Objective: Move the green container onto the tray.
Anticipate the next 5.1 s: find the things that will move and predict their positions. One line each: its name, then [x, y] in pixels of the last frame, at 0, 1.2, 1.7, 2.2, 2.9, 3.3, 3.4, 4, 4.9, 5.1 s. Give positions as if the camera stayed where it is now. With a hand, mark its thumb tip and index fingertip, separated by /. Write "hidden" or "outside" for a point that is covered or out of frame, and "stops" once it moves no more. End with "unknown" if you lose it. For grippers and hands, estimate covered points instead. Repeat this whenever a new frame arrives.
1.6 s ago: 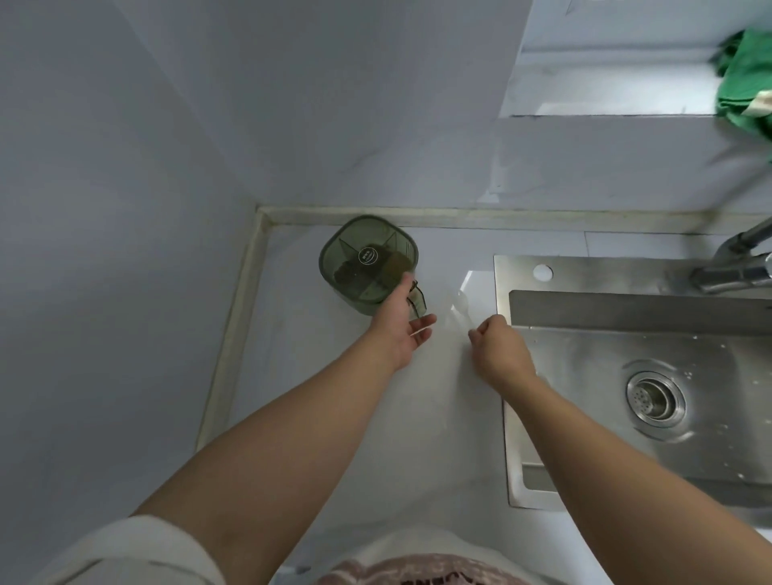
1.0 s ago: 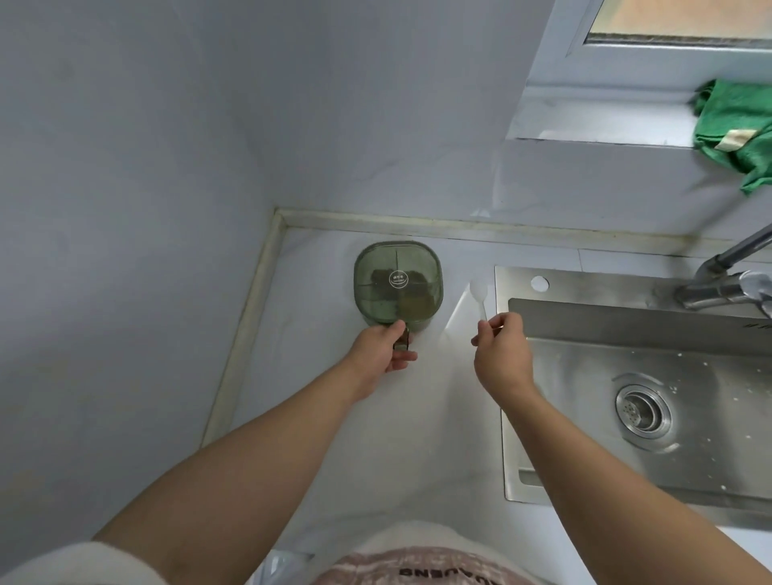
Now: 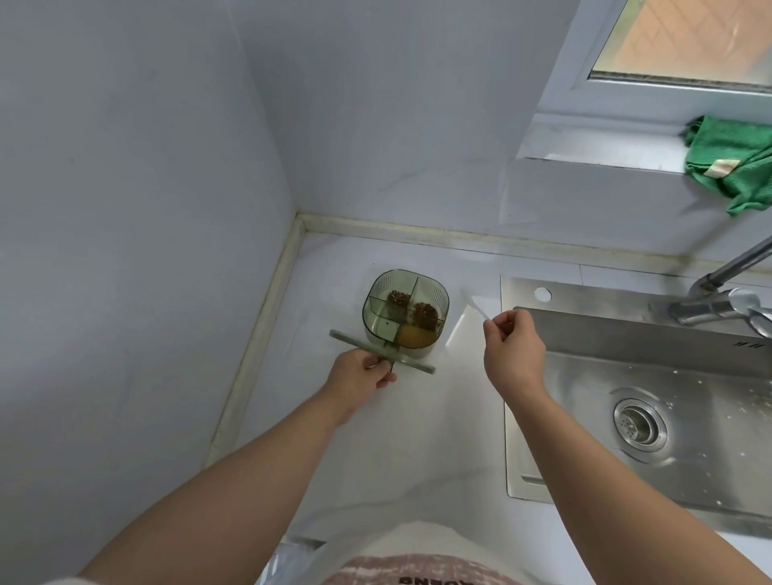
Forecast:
small clear plastic spoon: [478, 308] [429, 308] stops
left hand: [385, 366]/[390, 361] [294, 339]/[286, 342] [311, 275]/[315, 277] [379, 277]/[382, 275] [373, 279]/[375, 278] [379, 289]/[376, 292] [378, 289]/[379, 290] [383, 296]/[376, 291] [375, 298]/[373, 292] [373, 291]/[374, 291]
right hand: [493, 321]/[495, 327] [457, 294]/[456, 288] [474, 311]/[469, 309] [478, 317]/[471, 316] [451, 296]/[451, 291] [445, 291]/[447, 296] [446, 286]/[452, 284] [447, 289]/[441, 278] [438, 311]/[435, 312] [437, 309]/[435, 310]

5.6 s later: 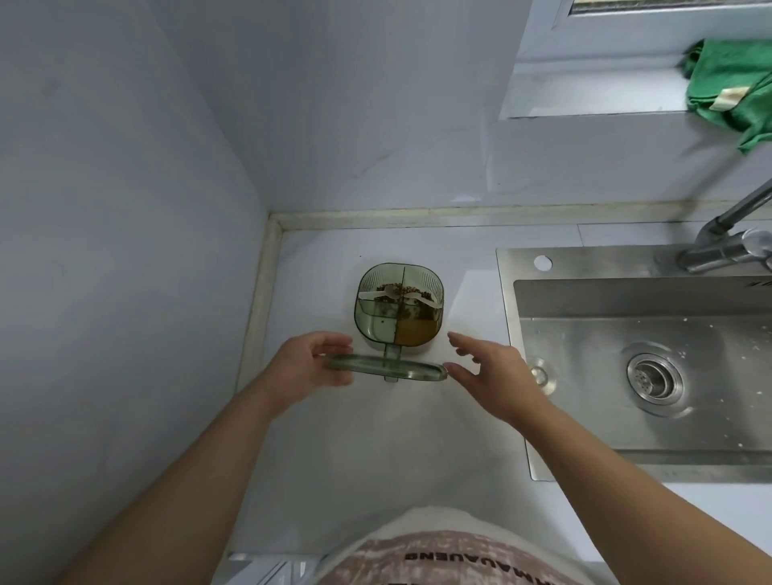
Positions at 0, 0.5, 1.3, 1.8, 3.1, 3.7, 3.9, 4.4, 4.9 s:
green lidded spice container: [398, 309] [398, 306] [414, 316] [480, 295] hidden hidden hidden hidden hidden
left hand: [346, 382]/[350, 347] [349, 322]/[343, 313] [391, 325]/[373, 325] [463, 301]/[453, 257] unknown
right hand: [445, 365]/[448, 332] [451, 331]/[438, 335] [412, 360]/[412, 380] [504, 328]/[499, 361] unknown

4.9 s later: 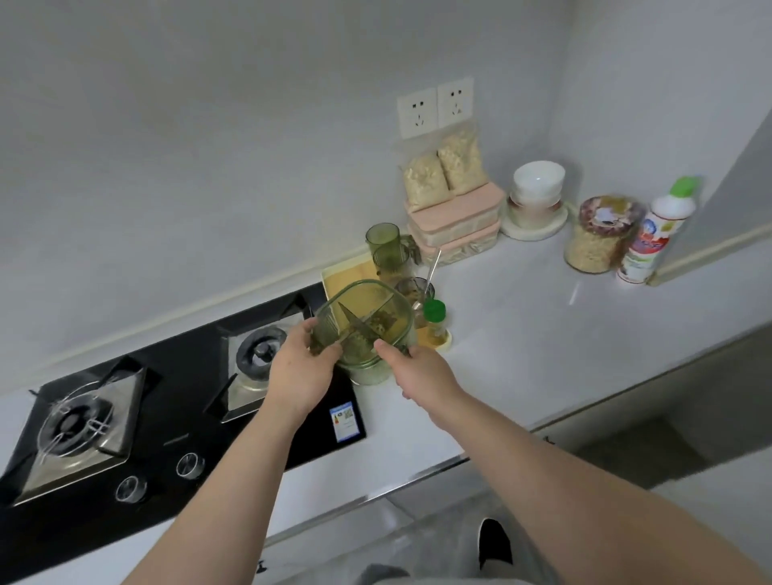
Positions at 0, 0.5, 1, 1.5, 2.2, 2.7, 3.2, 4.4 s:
green lidded spice container: [365, 329] [356, 315] [362, 315] [361, 316] [364, 316] [364, 314] [369, 317] [458, 373]
yellow tray with cups and jars: [384, 308] [384, 308] [384, 308] [384, 308] [384, 308] [384, 314] [387, 318] [454, 353]
left hand: [341, 346]/[325, 321] [334, 336]/[328, 314] [323, 342]/[333, 315] [315, 335]/[338, 313] [363, 341]/[374, 309] [392, 330]/[385, 301] [387, 333]/[389, 302] [439, 354]/[420, 353]
right hand: [377, 337]/[396, 365] [363, 326]/[374, 349] [359, 334]/[367, 351] [350, 344]/[372, 354] [416, 357]/[412, 374] [411, 350]/[411, 367] [418, 352]/[416, 367] [524, 395]/[541, 376]

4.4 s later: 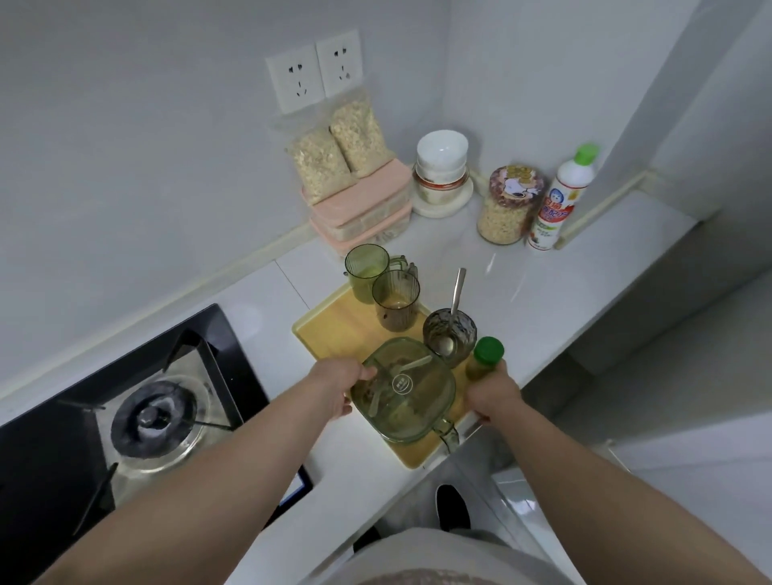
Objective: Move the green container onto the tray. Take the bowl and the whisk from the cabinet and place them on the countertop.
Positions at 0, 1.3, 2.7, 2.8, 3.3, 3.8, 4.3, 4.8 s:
green lidded spice container: [404, 388] [381, 331] [365, 293] [366, 274] [375, 259] [379, 257] [383, 268] [383, 268]
yellow tray with cups and jars: [392, 359] [406, 323] [408, 309] [407, 295] [415, 282] [419, 279] [422, 286] [422, 286]
left hand: [380, 374]/[357, 373] [385, 308]/[356, 297] [331, 305]/[329, 321] [332, 288]/[334, 300] [331, 282]/[345, 298] [336, 281]/[343, 300] [330, 303]/[329, 316] [427, 137]/[425, 110]
right hand: [473, 393]/[485, 367] [422, 414]/[445, 421] [457, 327]/[478, 307] [452, 322]/[478, 299] [462, 314]/[484, 293] [466, 305]/[482, 293] [480, 312]/[478, 313] [526, 91]/[506, 121]

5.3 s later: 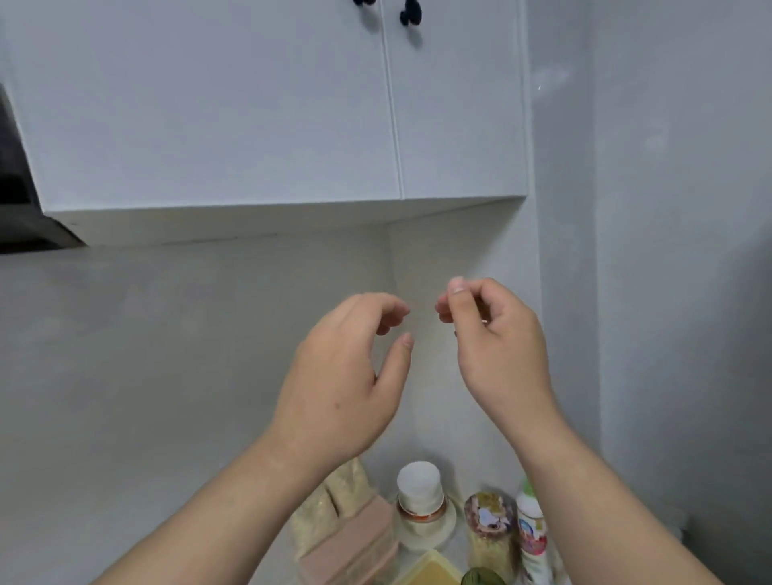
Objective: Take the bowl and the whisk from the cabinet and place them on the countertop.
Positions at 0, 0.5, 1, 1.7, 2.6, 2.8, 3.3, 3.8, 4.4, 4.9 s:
white cabinet door with black knob: [211, 96] [211, 96] outside outside outside outside outside stops
white cabinet door with black knob: [458, 96] [458, 96] [458, 96] [458, 96] [458, 96] [458, 96] [458, 96] outside outside outside
left hand: [404, 336]/[402, 315] [394, 88]/[399, 50] outside outside unknown
right hand: [458, 281]/[441, 307] [476, 119]/[455, 151] [472, 72]/[456, 101] outside/[472, 52] unknown

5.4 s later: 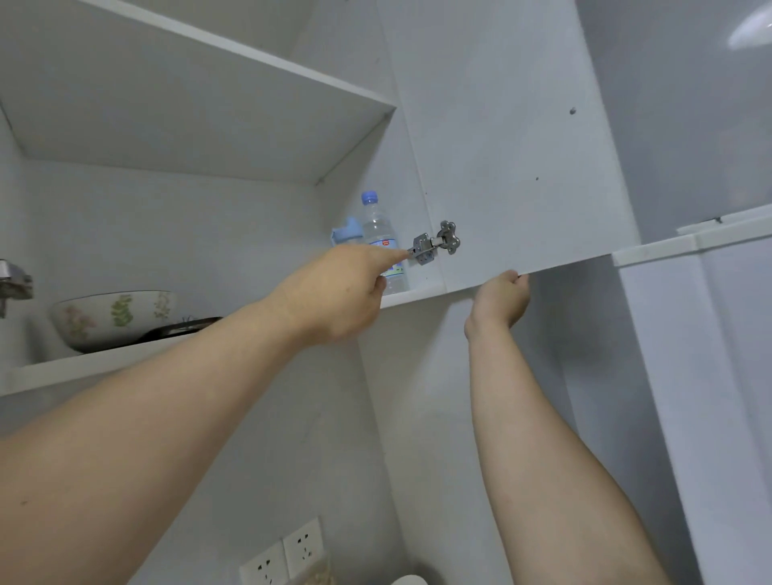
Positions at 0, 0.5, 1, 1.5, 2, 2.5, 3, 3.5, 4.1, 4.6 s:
white cabinet door with black knob: [507, 139] [436, 166] stops
white floral bowl: [115, 320] [115, 320] [115, 320] [137, 308] [152, 309] [173, 304] [170, 304] [172, 304] [145, 238] [192, 219]
wire whisk with orange handle: [185, 322] [185, 322] [185, 322] [185, 322] [185, 322] [185, 322] [185, 322] [235, 318] [256, 237] [306, 201]
left hand: [377, 272]/[407, 249] [197, 223]/[212, 230] [103, 291]/[104, 277] [107, 307]/[120, 286] [115, 307]/[76, 290] [135, 293]/[125, 293] [129, 288]/[137, 299] [128, 294]/[137, 299] [128, 283]/[97, 261] [193, 283]/[168, 227]
right hand: [511, 279]/[507, 270] [342, 276]/[332, 263] [226, 271]/[213, 272] [156, 306]/[175, 331] [181, 309]/[201, 332] [258, 299]/[267, 316] [251, 291]/[265, 296] [252, 319]/[276, 308] [279, 250]/[288, 269] [326, 269]/[309, 275]

